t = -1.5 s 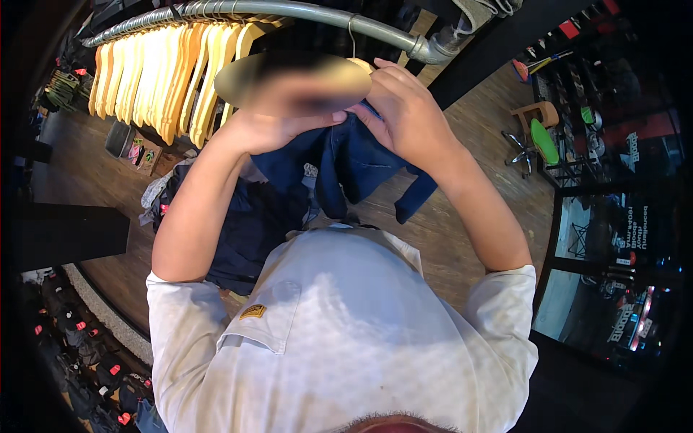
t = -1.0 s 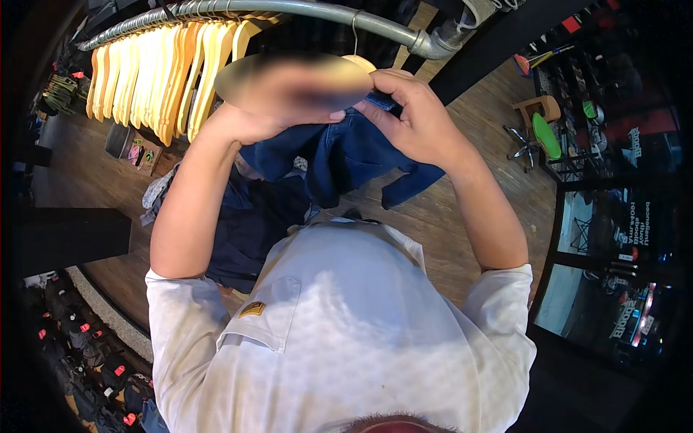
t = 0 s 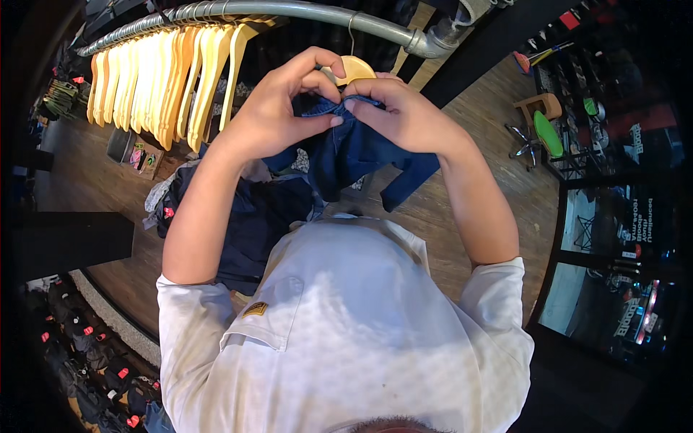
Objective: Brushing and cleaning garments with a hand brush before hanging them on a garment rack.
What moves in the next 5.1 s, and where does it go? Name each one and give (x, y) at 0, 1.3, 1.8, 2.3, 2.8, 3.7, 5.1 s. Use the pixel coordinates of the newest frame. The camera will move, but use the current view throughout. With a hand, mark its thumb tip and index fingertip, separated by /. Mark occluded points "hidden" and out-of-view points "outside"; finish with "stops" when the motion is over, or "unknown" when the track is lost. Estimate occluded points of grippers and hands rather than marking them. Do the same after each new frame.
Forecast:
blue denim shirt on a wooden hanger: (346, 149) (344, 150) (341, 154) (332, 119) (339, 119) (350, 145) (354, 116)
left hand: (334, 123)/(341, 78) (343, 121)/(346, 116) (342, 118)/(340, 112) (313, 96)/(313, 58) (273, 111)/(267, 100) (206, 224)/(207, 220) (205, 339)/(182, 331)
right hand: (350, 109)/(342, 101) (359, 117)/(350, 111) (358, 130)/(359, 109) (368, 96)/(368, 72) (394, 120)/(403, 114) (446, 213)/(446, 209) (226, 321)/(211, 299)

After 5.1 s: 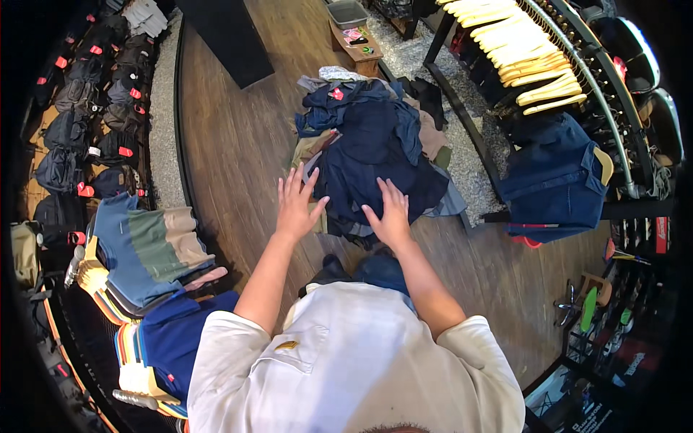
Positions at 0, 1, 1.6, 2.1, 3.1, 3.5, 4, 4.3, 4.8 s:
wooden hand brush: (358, 41) (358, 41) (358, 38) (342, 50) (447, 187) (482, 236) (530, 253) (562, 232) (589, 206)
left hand: (325, 199)/(317, 169) (309, 88)/(311, 75) (338, 59)/(340, 49) (328, 73)/(328, 65) (421, 189)/(434, 167) (459, 225)/(475, 213) (504, 228)/(510, 211) (546, 162)/(556, 145) (590, 167)/(593, 158)
right hand: (367, 207)/(383, 178) (325, 100)/(335, 89) (355, 55)/(356, 45) (350, 62)/(352, 55) (420, 202)/(434, 192) (454, 237)/(467, 227) (504, 257)/(513, 250) (540, 234)/(551, 230) (567, 210)/(577, 205)

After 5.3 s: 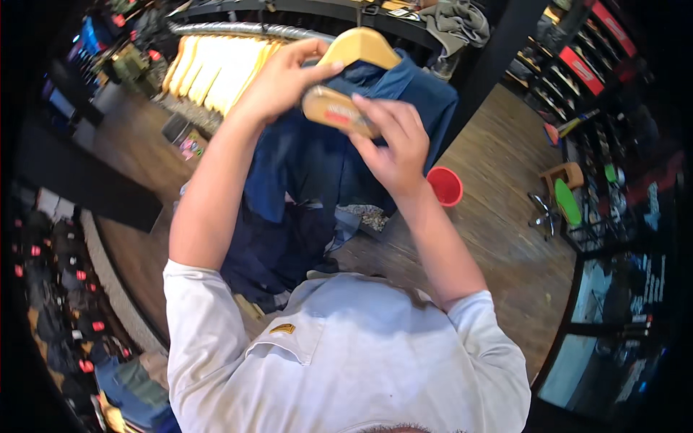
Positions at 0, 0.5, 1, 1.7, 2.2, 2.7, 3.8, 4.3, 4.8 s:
blue denim shirt on a wooden hanger: (341, 141) (332, 146) (296, 133) (269, 113) (265, 114) (229, 100) (216, 113) (235, 144) (240, 197)
wooden hand brush: (338, 113) (288, 249) (320, 261) (298, 237) (292, 59) (255, 116) (320, 190) (298, 63) (291, 72)
left hand: (344, 68)/(339, 64) (232, 10)/(244, 10) (193, 14)/(208, 2) outside (192, 4)/(198, 2) (94, 46)/(109, 33) (105, 40)/(118, 26) (165, 94)/(169, 87) (161, 181)/(154, 169)
right hand: (355, 136)/(356, 104) (305, 239)/(300, 236) (322, 253)/(317, 252) (301, 227)/(295, 223) (318, 80)/(312, 64) (286, 120)/(268, 109) (329, 190)/(325, 182) (284, 93)/(300, 56) (285, 92)/(293, 67)

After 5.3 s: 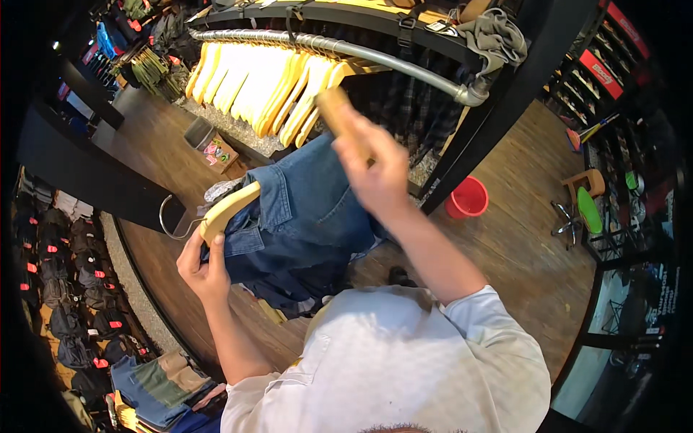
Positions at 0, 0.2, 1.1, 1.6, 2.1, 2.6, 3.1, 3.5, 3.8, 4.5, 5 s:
blue denim shirt on a wooden hanger: (295, 216) (305, 216) (283, 193) (273, 175) (280, 184) (253, 196) (302, 237) (309, 215) (324, 205) (344, 230) (355, 221)
wooden hand brush: (342, 121) (337, 138) (302, 293) (291, 265) (260, 260) (352, 259) (315, 192) (363, 132) (420, 108) (382, 167) (399, 170)
left hand: (217, 232)/(207, 220) (225, 235)/(214, 221) (246, 150)/(240, 150) (215, 125)/(214, 123) (209, 113)/(209, 109) (158, 149)/(182, 125) (267, 148)/(227, 130) (231, 172)/(204, 147) (251, 176)/(251, 172) (289, 196)/(295, 194) (301, 182)/(307, 183)
right hand: (335, 151)/(340, 125) (336, 167)/(336, 141) (314, 280)/(298, 281) (308, 261)/(295, 259) (279, 253)/(268, 248) (370, 256)/(357, 249) (323, 194)/(329, 174) (358, 153)/(350, 126) (392, 108)/(419, 102) (385, 191)/(415, 162) (399, 194)/(421, 164)

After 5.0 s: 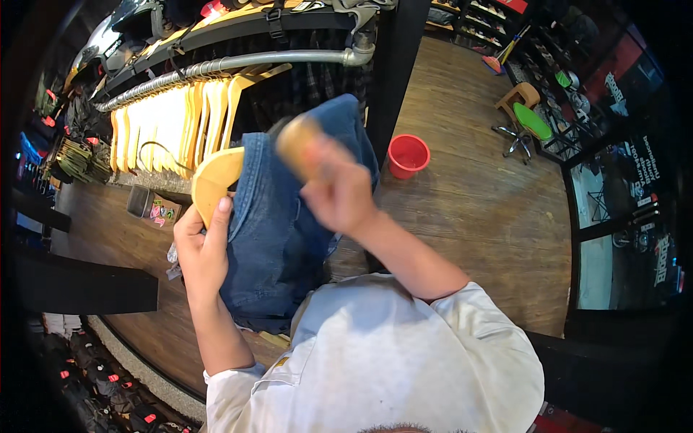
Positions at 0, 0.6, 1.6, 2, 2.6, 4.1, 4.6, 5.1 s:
blue denim shirt on a wooden hanger: (287, 216) (268, 206) (245, 189) (249, 186) (208, 225) (171, 196) (188, 198) (234, 208)
wooden hand brush: (305, 150) (294, 147) (234, 155) (236, 304) (184, 159) (315, 221) (250, 151) (313, 184)
left hand: (222, 201)/(230, 200) (202, 151)/(219, 151) (153, 97)/(184, 92) (156, 60)/(193, 65) (135, 40)/(166, 54) unknown
right hand: (316, 172)/(323, 135) (286, 180)/(312, 134) (223, 209)/(221, 198) (251, 290)/(235, 293) (212, 194)/(188, 166) (322, 208)/(309, 203) (270, 160)/(258, 139) (305, 215)/(295, 193)

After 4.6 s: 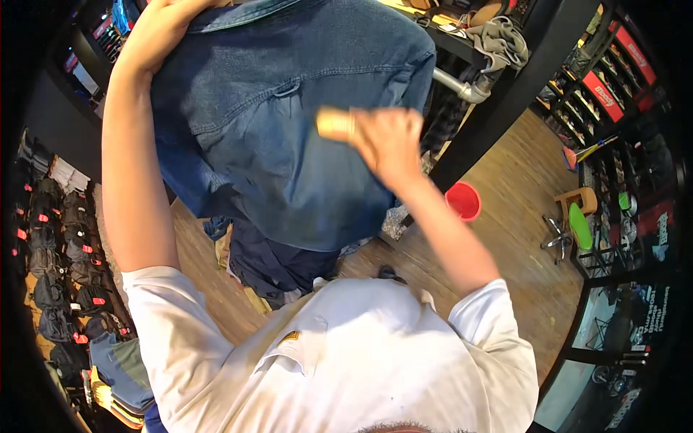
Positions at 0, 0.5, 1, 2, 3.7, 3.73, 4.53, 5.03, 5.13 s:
blue denim shirt on a wooden hanger: (298, 130) (316, 171) (372, 204) (332, 209) (400, 173) stops
wooden hand brush: (341, 126) (385, 181) (390, 112) (371, 49) (392, 0) (392, 1) hidden hidden hidden
left hand: outside/(192, 10) (264, 104)/(281, 111) (374, 150)/(365, 132) (308, 159)/(296, 156) (385, 33)/outside (383, 36)/(371, 4) (291, 269)/(285, 265) (270, 248)/(266, 241) (271, 239)/(265, 230)
right hand: (354, 143)/(353, 119) (364, 204)/(366, 181) (357, 129)/(372, 112) (340, 85)/(337, 65) (393, 6)/outside (393, 9)/outside (288, 233)/(286, 226) (278, 235)/(278, 230) (273, 226)/(274, 220)

